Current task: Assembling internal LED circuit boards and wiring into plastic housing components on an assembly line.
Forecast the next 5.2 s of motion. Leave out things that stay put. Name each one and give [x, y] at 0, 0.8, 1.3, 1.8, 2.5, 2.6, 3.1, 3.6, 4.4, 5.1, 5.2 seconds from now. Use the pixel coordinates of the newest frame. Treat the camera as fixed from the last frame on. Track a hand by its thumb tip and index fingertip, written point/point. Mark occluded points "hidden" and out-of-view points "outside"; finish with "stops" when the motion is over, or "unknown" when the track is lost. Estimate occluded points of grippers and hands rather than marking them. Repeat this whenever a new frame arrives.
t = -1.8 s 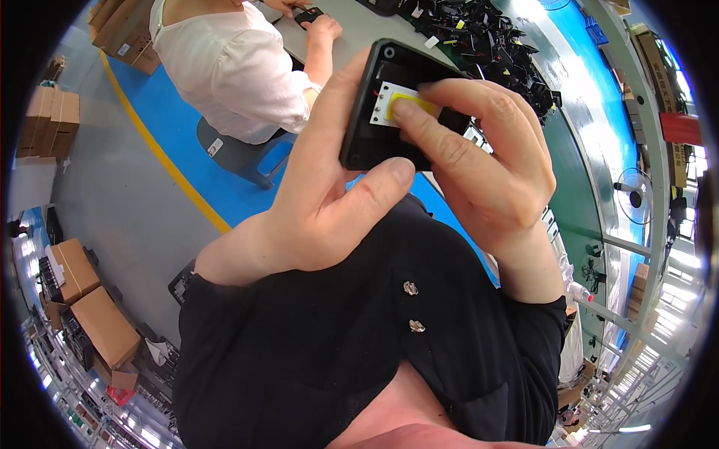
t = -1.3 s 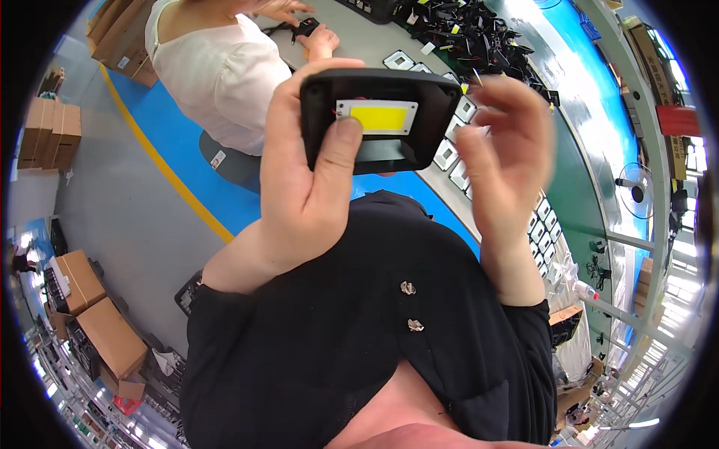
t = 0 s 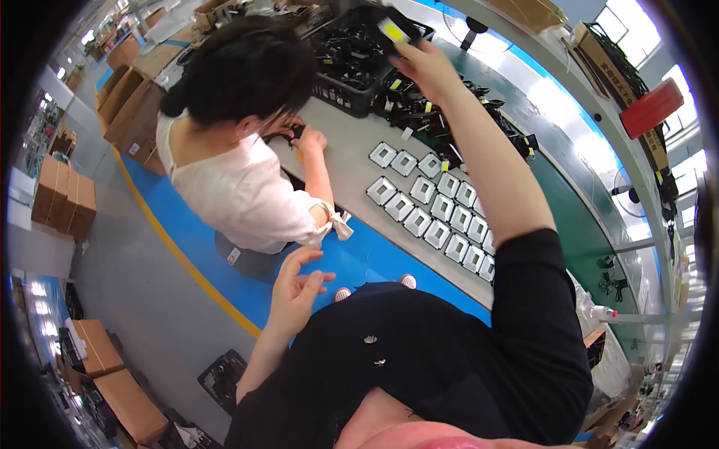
black LED lamp housing with cable: hidden [512, 162] [521, 165] [551, 231] [385, 256] [352, 250] [335, 240] [326, 232] [311, 224] [307, 239] [307, 239]
left hand: [319, 273]/[320, 253] [399, 250]/[396, 243] [422, 240]/[420, 233] [415, 240]/[418, 234] [377, 228]/[406, 230] [361, 230]/[376, 210] [344, 259]/[318, 203] [311, 231]/[318, 211] [309, 224]/[302, 191] [314, 254]/[299, 206] [312, 247]/[298, 206]
right hand: [399, 46]/[397, 51] [516, 186]/[518, 177] [541, 194]/[545, 193] [595, 171]/[583, 165] [579, 355]/[549, 359] [546, 355]/[521, 346] [358, 243]/[346, 215] [356, 227]/[362, 193] [362, 255]/[359, 240] [368, 257]/[354, 246] [373, 261]/[359, 249]

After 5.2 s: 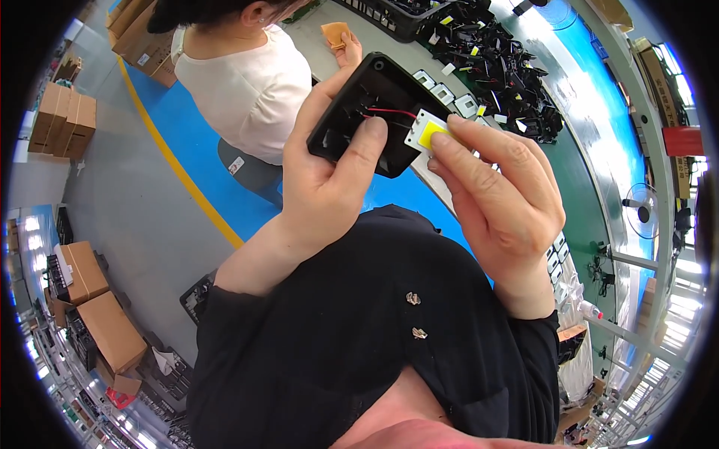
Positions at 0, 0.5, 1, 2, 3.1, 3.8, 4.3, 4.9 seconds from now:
black LED lamp housing with cable: [377, 114] [395, 144] [395, 141] [422, 157] [430, 165] [415, 150] [417, 156] [419, 148]
left hand: [380, 127]/[373, 73] [403, 152]/[391, 97] [411, 138]/[401, 101] [409, 212]/[418, 107] [419, 218]/[417, 120] [397, 155]/[400, 109] [416, 162]/[408, 127] [431, 148]/[411, 114]
right hand: [449, 164]/[451, 138] [473, 186]/[481, 162] [466, 192]/[473, 170] [445, 203]/[447, 166] [444, 204]/[445, 170] [455, 177]/[483, 114] [430, 155]/[427, 147] [441, 147]/[440, 137]

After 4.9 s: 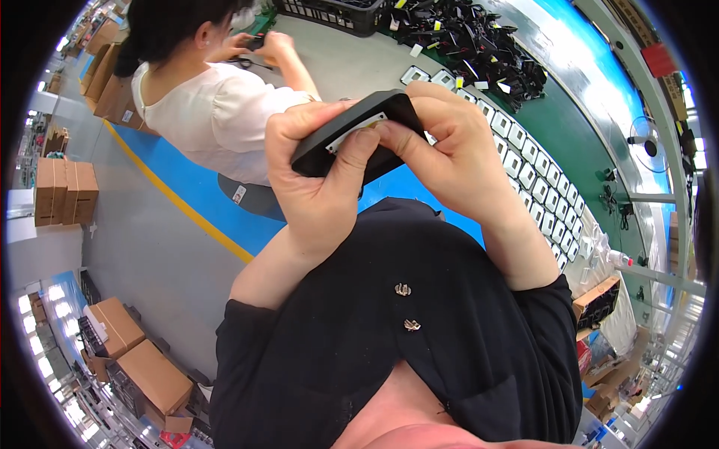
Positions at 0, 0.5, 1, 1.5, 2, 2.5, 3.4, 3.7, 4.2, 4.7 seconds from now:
black LED lamp housing with cable: [359, 137] [321, 98] [360, 157] outside hidden hidden hidden hidden hidden hidden
black LED lamp housing with cable: hidden hidden hidden hidden [534, 93] [552, 95] [486, 69] [461, 94] [440, 63] [474, 92]
left hand: [370, 134]/[335, 108] [299, 110]/[278, 37] [355, 153]/[345, 127] [309, 154]/[297, 138] [373, 180]/[367, 173] [403, 180]/[396, 173] [479, 49]/[473, 33] [449, 94]/[443, 49] [462, 94]/[433, 33] [491, 98]/[466, 55]
right hand: [385, 129]/[384, 119] [367, 176]/[353, 126] [377, 140]/[369, 127] outside [530, 99]/[538, 97] [553, 102]/[555, 103] [517, 112]/[519, 91] [514, 75]/[510, 62] [496, 72]/[501, 62] [535, 118]/[534, 112]

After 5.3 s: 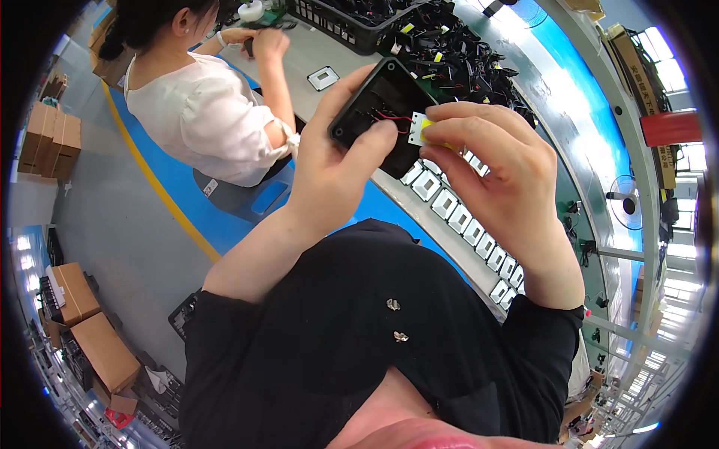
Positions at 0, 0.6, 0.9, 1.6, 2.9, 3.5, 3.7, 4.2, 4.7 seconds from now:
black LED lamp housing with cable: [382, 117] [368, 116] [355, 121] [354, 148] [349, 116] [289, 99] [272, 89] [268, 91] [270, 119]
left hand: [393, 132]/[383, 73] [383, 135]/[363, 67] [378, 122]/[358, 71] [345, 182]/[343, 88] [363, 117]/[335, 59] [319, 99]/[290, 37] [296, 77]/[271, 25] [253, 140]/[278, 37] [254, 183]/[283, 65]
right hand: [436, 152]/[443, 139] [434, 141]/[444, 129] [435, 124]/[437, 117] [392, 175]/[390, 163] [434, 174]/[434, 155] [356, 95]/[361, 73] [342, 104]/[340, 75] [320, 122]/[303, 90] [302, 163]/[273, 122]

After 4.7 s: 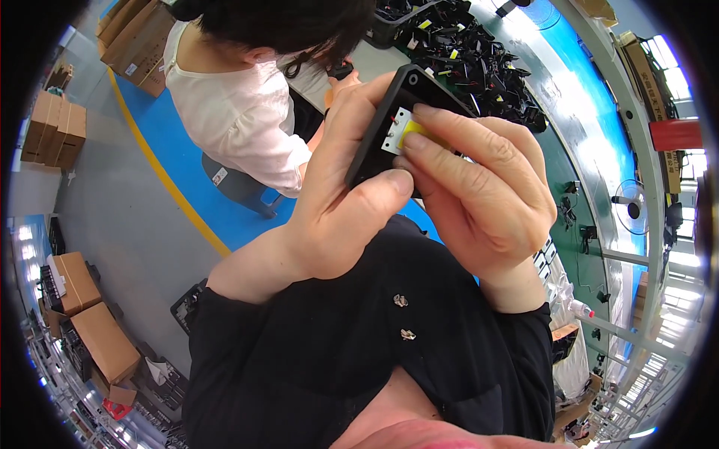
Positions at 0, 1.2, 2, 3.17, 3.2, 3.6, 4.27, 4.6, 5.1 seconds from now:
black LED lamp housing with cable: [407, 129] [473, 146] [428, 175] hidden hidden hidden hidden hidden hidden
black LED lamp housing with long cable: hidden hidden hidden [566, 178] [566, 178] [570, 183] [581, 203] [588, 207] [599, 215]
left hand: [397, 179]/[410, 84] [459, 149]/[463, 105] [420, 189]/[411, 154] [446, 191]/[442, 180] [448, 192]/[444, 182] [459, 191]/[456, 181] [457, 186]/[459, 172] [599, 170]/[591, 153] [604, 227]/[614, 221]
right hand: [419, 167]/[423, 136] [490, 149]/[477, 123] [435, 173]/[424, 170] [548, 209]/[557, 198] [547, 209]/[555, 198] [580, 189]/[582, 191] [622, 196]/[627, 189] [616, 192]/[618, 180] [566, 200]/[571, 193]

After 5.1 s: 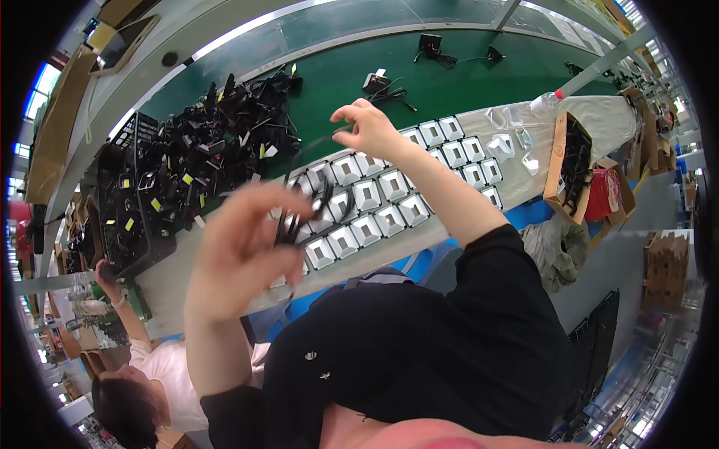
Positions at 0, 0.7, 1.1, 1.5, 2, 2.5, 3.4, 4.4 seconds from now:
black LED lamp housing with long cable: [376, 83] [434, 98] [394, 121] [339, 112] [318, 120] [324, 94] [307, 99] [305, 76]
black LED lamp housing with cable: hidden [429, 105] [387, 141] [314, 141] [302, 128] stops
left hand: [285, 267]/[289, 209] [164, 336]/[142, 306] [184, 360]/[172, 343] [175, 334]/[162, 315] [179, 337]/[168, 320] [186, 345]/[174, 329] [190, 356]/[180, 342] [213, 351]/[205, 340]
right hand: [341, 133]/[337, 115] [457, 12]/[447, 17] outside outside [338, 104]/[345, 88] [345, 94]/[347, 87] [340, 99]/[333, 96] [340, 78]/[332, 73]

